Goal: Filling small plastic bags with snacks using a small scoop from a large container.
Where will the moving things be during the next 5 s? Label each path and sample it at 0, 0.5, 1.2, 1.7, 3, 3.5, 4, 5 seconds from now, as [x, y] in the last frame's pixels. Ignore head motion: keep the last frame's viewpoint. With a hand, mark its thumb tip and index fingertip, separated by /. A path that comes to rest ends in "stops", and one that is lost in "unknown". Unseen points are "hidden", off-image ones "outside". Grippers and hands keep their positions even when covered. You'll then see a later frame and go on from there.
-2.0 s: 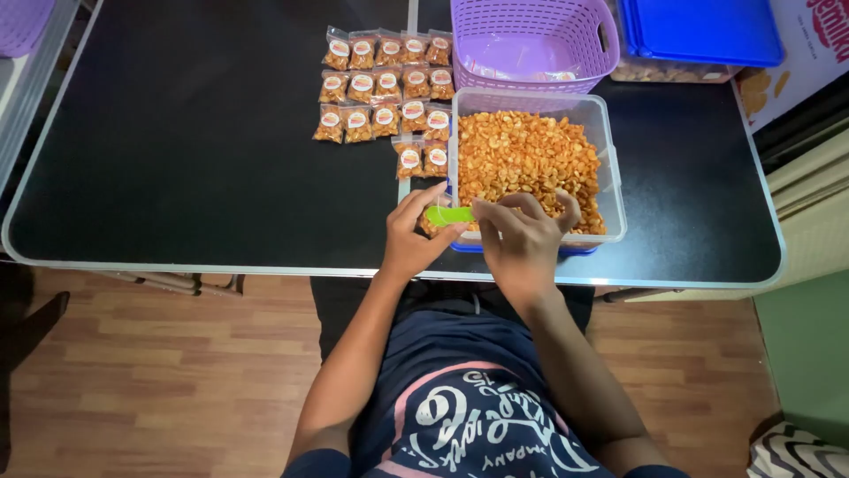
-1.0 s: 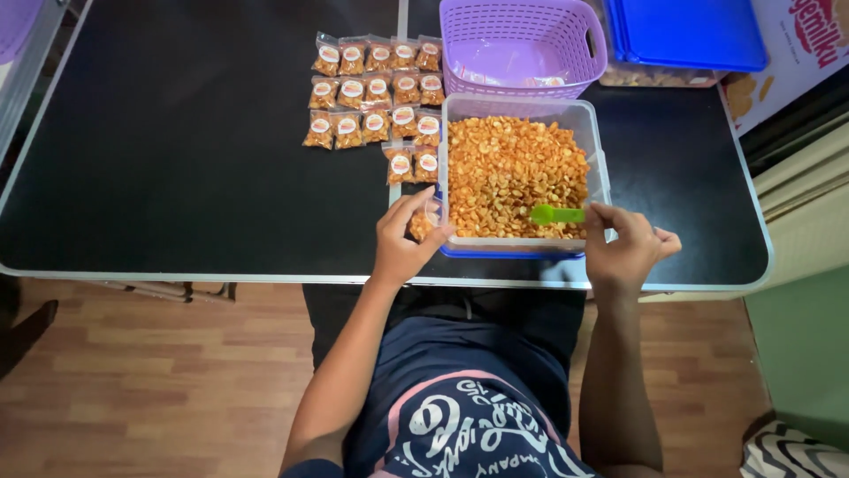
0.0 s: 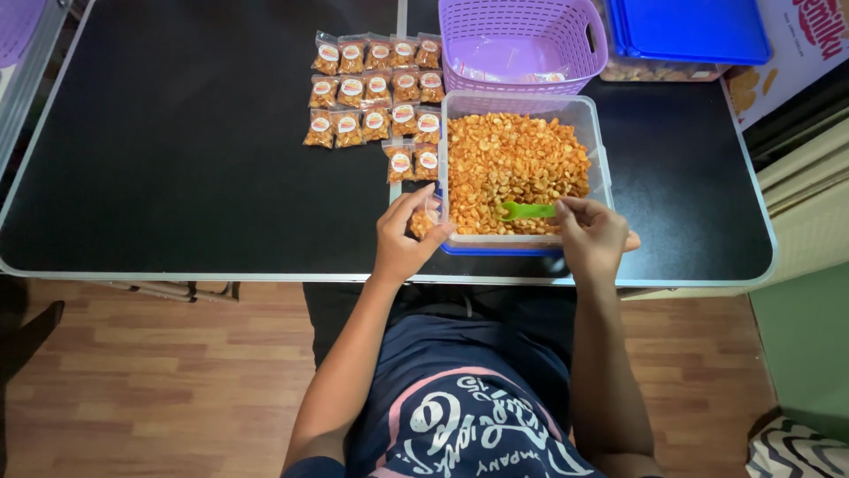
small green plastic scoop: [529, 211] [514, 209] [521, 209] [526, 210] [458, 216] [448, 216] stops
right hand: [555, 205]/[558, 201] [538, 209]/[537, 204] [544, 206]/[546, 201] [549, 207]/[551, 199] [477, 215]/[475, 212] [468, 223]/[460, 223] [484, 212]/[479, 210] [476, 211]/[462, 219]

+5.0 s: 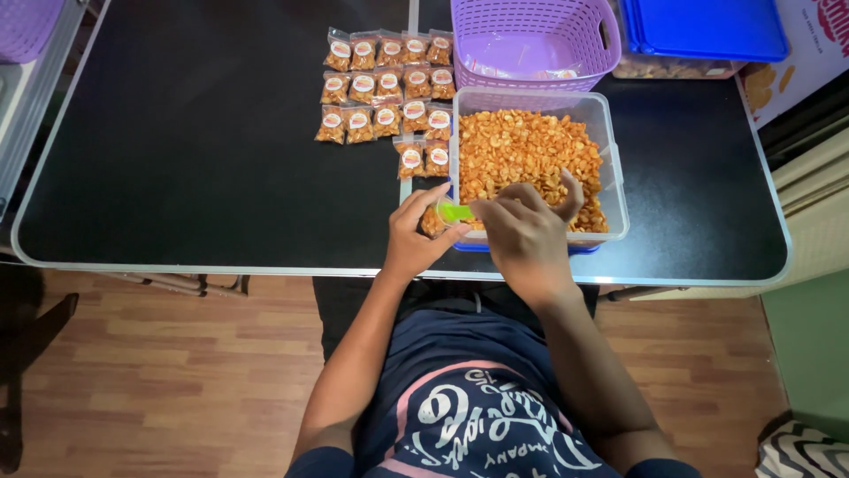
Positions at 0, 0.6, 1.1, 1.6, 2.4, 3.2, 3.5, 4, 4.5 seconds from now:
small green plastic scoop: [459, 212] [457, 216] [544, 202] [569, 198] [558, 203] [542, 205] [537, 206] [538, 206] [523, 209]
left hand: [469, 225]/[446, 184] [470, 227]/[448, 187] [462, 217]/[436, 176] [457, 210]/[433, 172] [461, 212]/[438, 176] stops
right hand: [487, 205]/[473, 212] [486, 208]/[475, 212] [580, 196]/[572, 197] [599, 194]/[595, 194] [586, 196]/[582, 196] [567, 198]/[566, 195] [562, 197]/[562, 197] [567, 194]/[561, 193] [552, 200]/[548, 200]

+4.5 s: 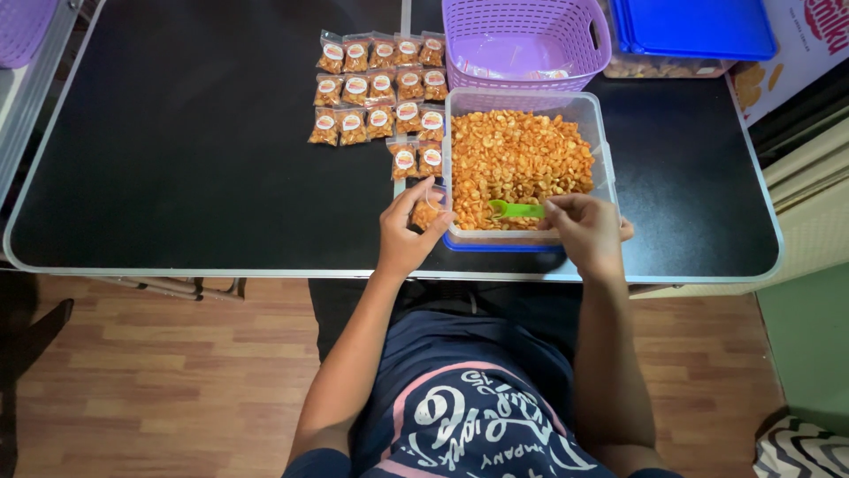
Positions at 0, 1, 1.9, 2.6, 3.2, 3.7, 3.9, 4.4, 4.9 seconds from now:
small green plastic scoop: [517, 210] [502, 195] [453, 203] [499, 183] [542, 202] [555, 214] [574, 210] [567, 206] [546, 207]
left hand: [455, 215]/[434, 178] [455, 214]/[434, 178] [453, 216]/[430, 178] [439, 204]/[419, 175] [442, 207]/[423, 181] [432, 199]/[420, 178] [438, 205]/[430, 178] [430, 205]/[428, 168] [451, 213]/[435, 179]
right hand: [545, 201]/[542, 201] [538, 190]/[537, 181] [474, 211]/[463, 207] [533, 190]/[528, 187] [572, 200]/[569, 198] [586, 210]/[582, 207] [612, 215]/[599, 209] [599, 204]/[594, 202] [571, 204]/[568, 203]

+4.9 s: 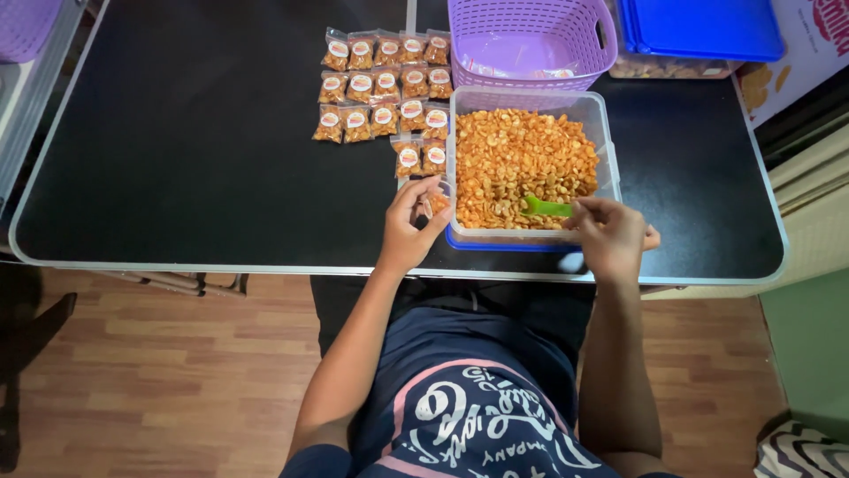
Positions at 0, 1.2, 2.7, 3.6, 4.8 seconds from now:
small green plastic scoop: [549, 207] [522, 194] [477, 199] [451, 216] [456, 210]
right hand: [573, 204]/[570, 203] [555, 194]/[554, 185] [513, 206]/[505, 205] [478, 212]/[467, 214] [483, 213]/[473, 216]

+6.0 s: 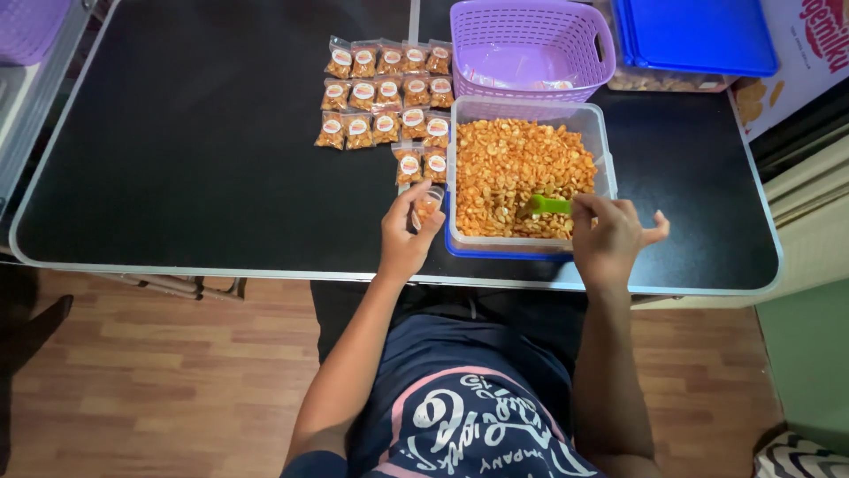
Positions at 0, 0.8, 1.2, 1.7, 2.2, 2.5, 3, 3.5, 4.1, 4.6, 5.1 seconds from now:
small green plastic scoop: [553, 206] [550, 207] [554, 209] [545, 207] [535, 203] [504, 198] [478, 203] [471, 204] [470, 203] [544, 196] [588, 221]
small clear plastic snack bag: [426, 207] [431, 212] [431, 212] [430, 213] [431, 214] [432, 214] [432, 215] [433, 215] [433, 215] [405, 202] [422, 203]
left hand: [444, 212]/[427, 181] [456, 217]/[437, 184] [457, 219]/[437, 184] [458, 220]/[438, 184] [461, 220]/[440, 185] [459, 221]/[440, 185] [458, 221]/[438, 186] [457, 222]/[437, 186] [459, 224]/[439, 187] [427, 198]/[405, 179] [451, 206]/[436, 180]
right hand: [577, 202]/[574, 202] [572, 204]/[569, 202] [573, 204]/[573, 201] [569, 203]/[570, 200] [561, 201]/[561, 194] [533, 197]/[532, 188] [513, 203]/[510, 199] [501, 206]/[499, 198] [502, 208]/[498, 202] [577, 207]/[564, 203] [629, 215]/[625, 211]

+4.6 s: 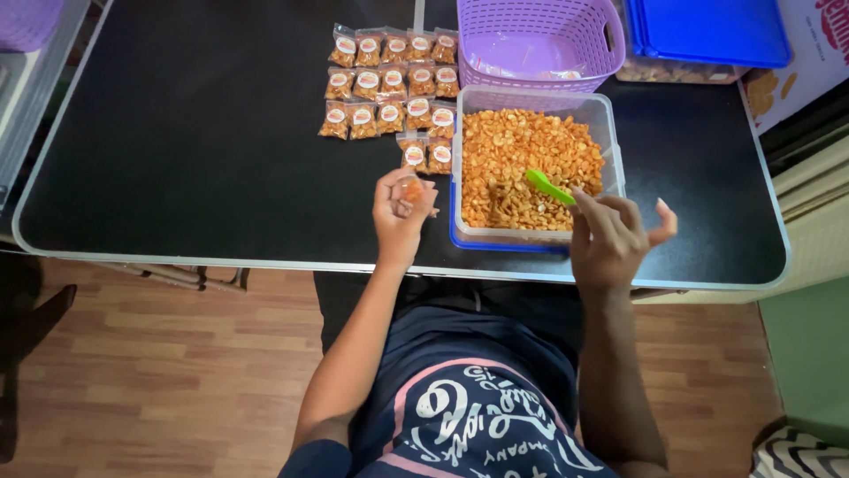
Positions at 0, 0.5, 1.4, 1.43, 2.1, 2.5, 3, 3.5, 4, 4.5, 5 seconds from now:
small green plastic scoop: [552, 189] [595, 214] stops
small clear plastic snack bag: [410, 194] [427, 195] [487, 186] [488, 184] [525, 171] [521, 183] [526, 190] stops
left hand: [432, 190]/[410, 171] [457, 198]/[442, 171] [499, 196]/[499, 176] [500, 195]/[499, 174] [529, 187]/[531, 157] [526, 195]/[529, 170] [522, 201]/[531, 187] [522, 203]/[529, 186] [510, 201]/[528, 181] [522, 198]/[533, 185] [535, 203]/[533, 188]
right hand: [585, 200]/[571, 196] [637, 209]/[633, 204] [635, 198]/[623, 223] [633, 199]/[622, 225] [544, 189]/[546, 174] [519, 199]/[529, 186] [522, 203]/[529, 191] [525, 203]/[530, 194] [524, 200]/[528, 190] [528, 198]/[532, 190] [537, 191]/[538, 183]

